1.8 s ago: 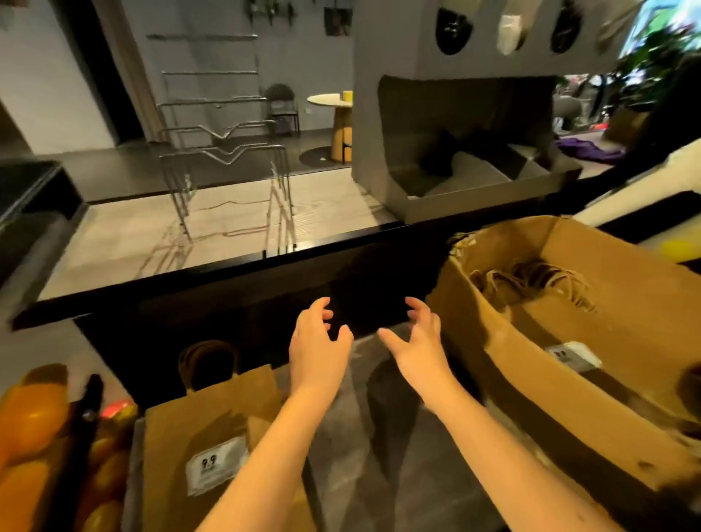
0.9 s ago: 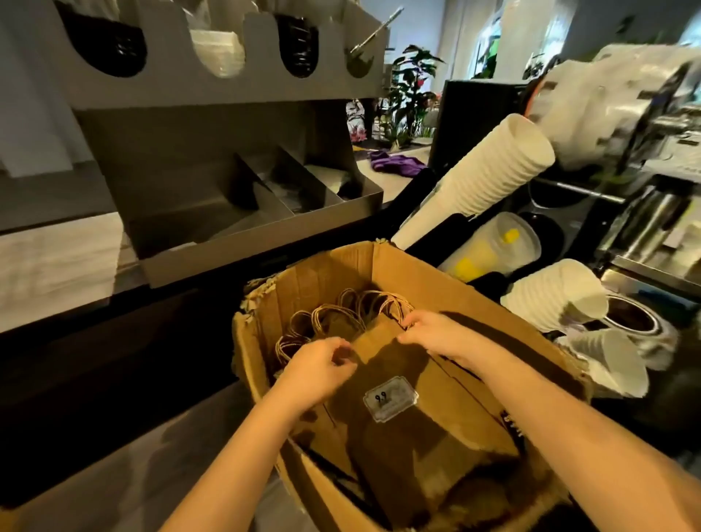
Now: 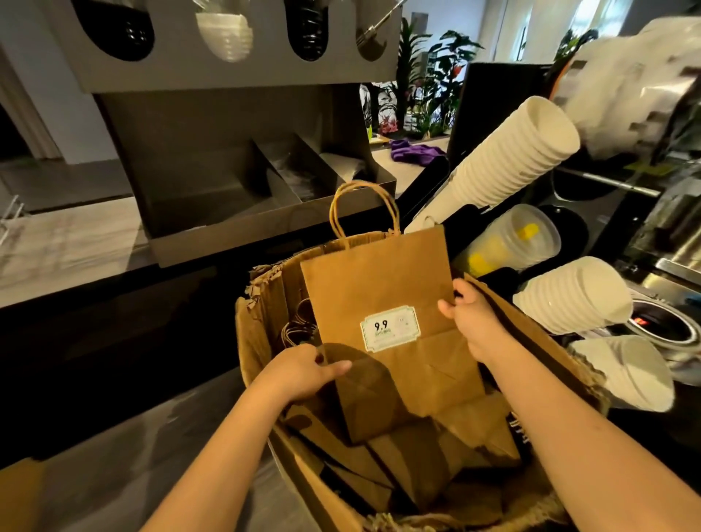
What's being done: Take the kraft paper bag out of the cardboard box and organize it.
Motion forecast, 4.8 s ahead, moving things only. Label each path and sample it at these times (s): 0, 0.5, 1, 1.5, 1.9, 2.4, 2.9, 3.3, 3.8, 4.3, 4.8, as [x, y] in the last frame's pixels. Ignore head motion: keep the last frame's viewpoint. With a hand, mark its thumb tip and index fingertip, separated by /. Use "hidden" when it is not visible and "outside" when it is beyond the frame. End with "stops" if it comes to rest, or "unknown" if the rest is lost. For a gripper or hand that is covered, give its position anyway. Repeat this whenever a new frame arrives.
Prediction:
wide kraft paper bag: [392, 332] [353, 339] [338, 355] [331, 354] [319, 364] [312, 392] [345, 428] [346, 423] hidden hidden hidden
wide kraft paper bag: [449, 439] [449, 439] [426, 382] [437, 350] [423, 295] [406, 280] [381, 293] [383, 299] [390, 319] [349, 340] [331, 353]
left hand: [351, 358]/[327, 367] [306, 327]/[314, 320] [295, 326]/[301, 320] [292, 335]/[282, 319] [296, 342]/[289, 321] [305, 301]/[314, 338] [305, 314]/[313, 319] [294, 297]/[301, 315] [288, 308]/[299, 308] [308, 302]/[307, 299] [293, 339]/[300, 300]
right hand: [441, 304]/[451, 279] [419, 330]/[413, 319] [428, 358]/[443, 342] [465, 301]/[463, 294] [479, 277]/[481, 265] [466, 270]/[465, 261] [426, 299]/[423, 283] [425, 313]/[422, 293] [440, 306]/[451, 295] [391, 326]/[394, 304] [424, 373]/[432, 353]

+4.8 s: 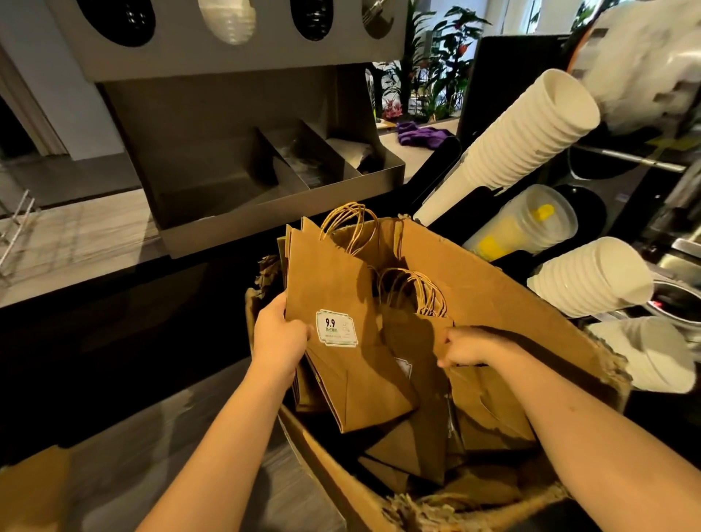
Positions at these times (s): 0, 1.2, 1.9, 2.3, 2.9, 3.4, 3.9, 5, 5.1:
wide kraft paper bag: [345, 340] [340, 341] [316, 342] hidden hidden hidden hidden hidden hidden
wide kraft paper bag: [422, 378] [445, 298] [407, 319] [364, 331] [340, 336] [340, 334] [339, 333] [318, 331] [312, 326]
wide kraft paper bag: hidden hidden hidden hidden [413, 376] [418, 357] [414, 339] [413, 302] [397, 311]
left hand: [306, 327]/[312, 288] [323, 299]/[273, 251] [317, 323]/[305, 280] [322, 319]/[296, 260] [321, 309]/[271, 254] [315, 310]/[266, 253] [309, 312]/[264, 252] [305, 325]/[294, 273] [308, 319]/[296, 273]
right hand: [437, 358]/[444, 339] [507, 245]/[503, 231] [459, 265]/[451, 252] [421, 301]/[407, 272] [435, 342]/[451, 330] [442, 325]/[442, 319] [437, 327]/[438, 310] [471, 264]/[472, 242] [451, 269]/[450, 248]

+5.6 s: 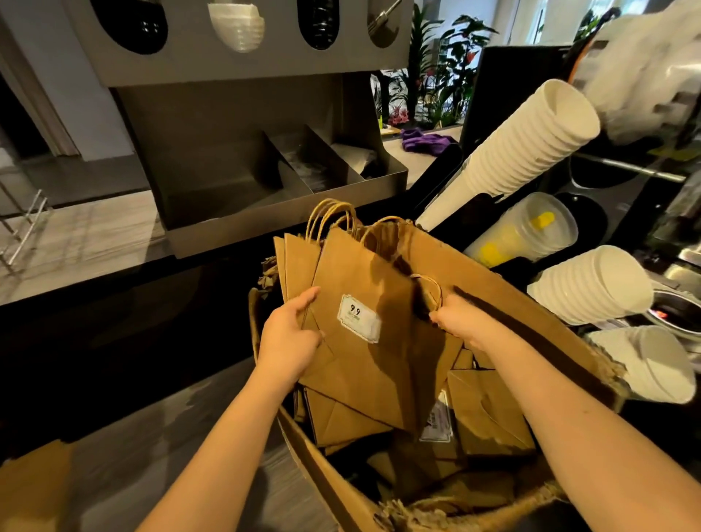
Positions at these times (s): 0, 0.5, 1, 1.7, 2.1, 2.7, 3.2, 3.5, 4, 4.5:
wide kraft paper bag: [359, 331] [333, 324] [333, 322] [338, 331] [335, 334] [310, 315] hidden hidden hidden hidden
wide kraft paper bag: [436, 362] [408, 365] [408, 349] [436, 324] [442, 298] [384, 340] [378, 325] [353, 281] [73, 345] [102, 451]
left hand: [318, 332]/[314, 282] [299, 322]/[296, 277] [297, 320]/[293, 278] [300, 322]/[299, 280] [302, 324]/[298, 282] [308, 320]/[305, 272] [337, 317]/[301, 254] [297, 270]/[232, 204] [51, 356]/outside [89, 477]/[29, 435]
right hand: [429, 314]/[438, 292] [434, 353]/[448, 342] [408, 362]/[417, 342] [466, 284]/[466, 268] [490, 260]/[488, 240] [423, 302]/[435, 303] [402, 294]/[409, 303] [413, 250]/[413, 222] [184, 296]/[194, 254] [189, 429]/[224, 382]

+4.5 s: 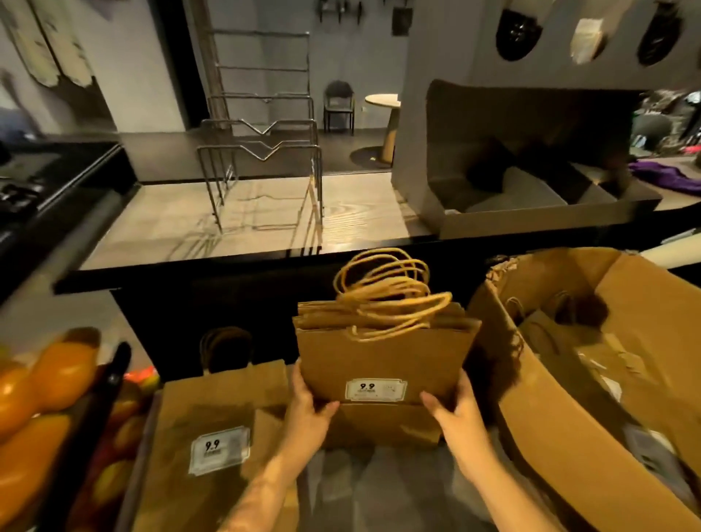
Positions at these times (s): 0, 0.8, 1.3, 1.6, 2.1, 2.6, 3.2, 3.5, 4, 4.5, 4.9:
wide kraft paper bag: [380, 384] [284, 429] [201, 461] [202, 459] [223, 413] hidden hidden hidden hidden hidden hidden
narrow kraft paper bag: [652, 455] [652, 455] [652, 455] [652, 455] [652, 455] [652, 455] [660, 461] [663, 450] [646, 349] [577, 349] [570, 350]
narrow kraft paper bag: hidden hidden hidden hidden hidden hidden hidden hidden [658, 473] [653, 444] [647, 444]
left hand: [341, 400]/[301, 351] [230, 461]/[221, 391] [148, 500]/[163, 461] [188, 452]/[152, 426] [380, 350]/[354, 305] [566, 320]/[568, 279] [597, 335]/[596, 309] [587, 332]/[590, 315] [619, 346]/[579, 364] [578, 339]/[559, 314] [571, 339]/[549, 313]
right hand: [420, 389]/[442, 358] [339, 433]/[350, 390] [264, 453]/[283, 421] [260, 451]/[287, 413] [403, 358]/[410, 325] [620, 327]/[612, 302] [683, 451]/[657, 419] [669, 431]/[657, 416] [654, 351]/[637, 335] [632, 422]/[621, 401] [627, 425]/[618, 404]

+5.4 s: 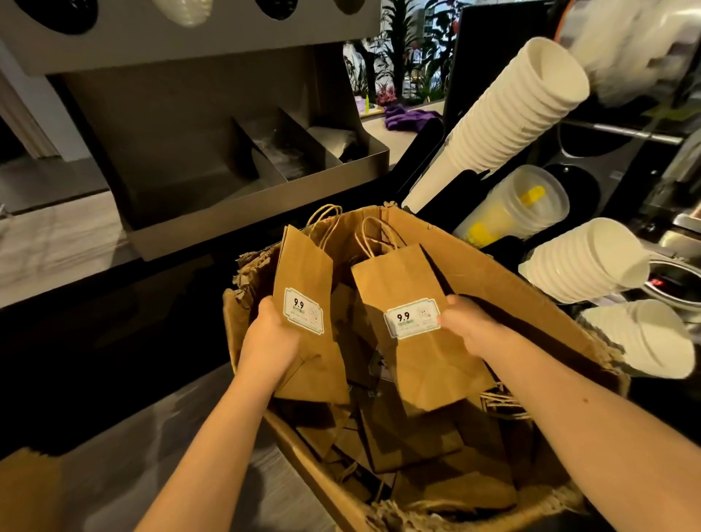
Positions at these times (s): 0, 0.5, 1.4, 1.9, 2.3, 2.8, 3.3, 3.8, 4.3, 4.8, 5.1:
narrow kraft paper bag: [307, 324] [301, 295] hidden hidden hidden hidden hidden hidden hidden hidden hidden
narrow kraft paper bag: [418, 329] [350, 313] [321, 340] [316, 333] [320, 323] [310, 329] hidden hidden hidden hidden hidden
narrow kraft paper bag: hidden hidden [396, 359] [419, 350] [420, 319] [390, 309] [327, 324] [317, 322] [315, 323] [313, 328] [309, 327]
narrow kraft paper bag: hidden hidden hidden hidden hidden hidden hidden [392, 348] [391, 352] [392, 374] [412, 336]
left hand: [312, 310]/[293, 306] [312, 289]/[311, 283] [325, 331]/[313, 296] [317, 320]/[308, 291] [302, 315]/[297, 285] [291, 327]/[295, 286] [325, 322]/[291, 272] [304, 326]/[283, 265] [305, 325]/[279, 266] stops
right hand: [443, 317]/[442, 308] [374, 322]/[392, 295] [426, 382]/[412, 323] [438, 313]/[429, 313] [446, 316]/[451, 294] [413, 318]/[406, 303] [357, 338]/[359, 302] [410, 358]/[414, 328] [422, 374]/[429, 326] [408, 354]/[409, 321] [439, 313]/[437, 308]

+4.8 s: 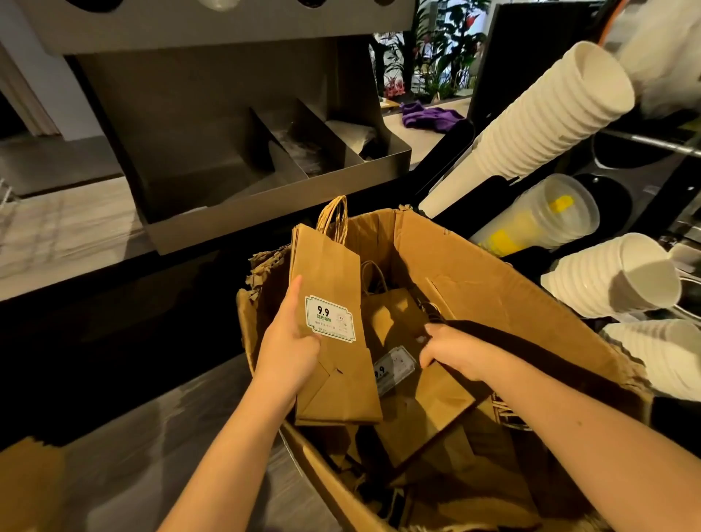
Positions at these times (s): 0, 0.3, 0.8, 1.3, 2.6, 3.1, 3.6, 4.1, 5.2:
narrow kraft paper bag: [403, 378] [424, 341] [402, 337] [349, 323] [333, 329] [327, 332] [322, 327] hidden hidden
narrow kraft paper bag: hidden hidden hidden [423, 418] [406, 384] [433, 296] [385, 324] [353, 330] [334, 343]
narrow kraft paper bag: hidden hidden hidden hidden hidden [438, 407] [438, 407] [438, 407] [416, 378]
left hand: [321, 330]/[296, 268] [321, 328]/[293, 269] [323, 329]/[296, 270] [351, 319]/[314, 264] [321, 333]/[298, 270] [313, 331]/[292, 274] [324, 329]/[299, 269] [346, 321]/[296, 263] [328, 334]/[291, 258]
right hand: [421, 359]/[421, 325] [454, 320]/[451, 313] [424, 338]/[419, 328] [380, 324]/[378, 308] [434, 375]/[441, 332] [467, 294]/[469, 274] [406, 340]/[402, 317] [385, 347]/[376, 307] [439, 358]/[441, 324]

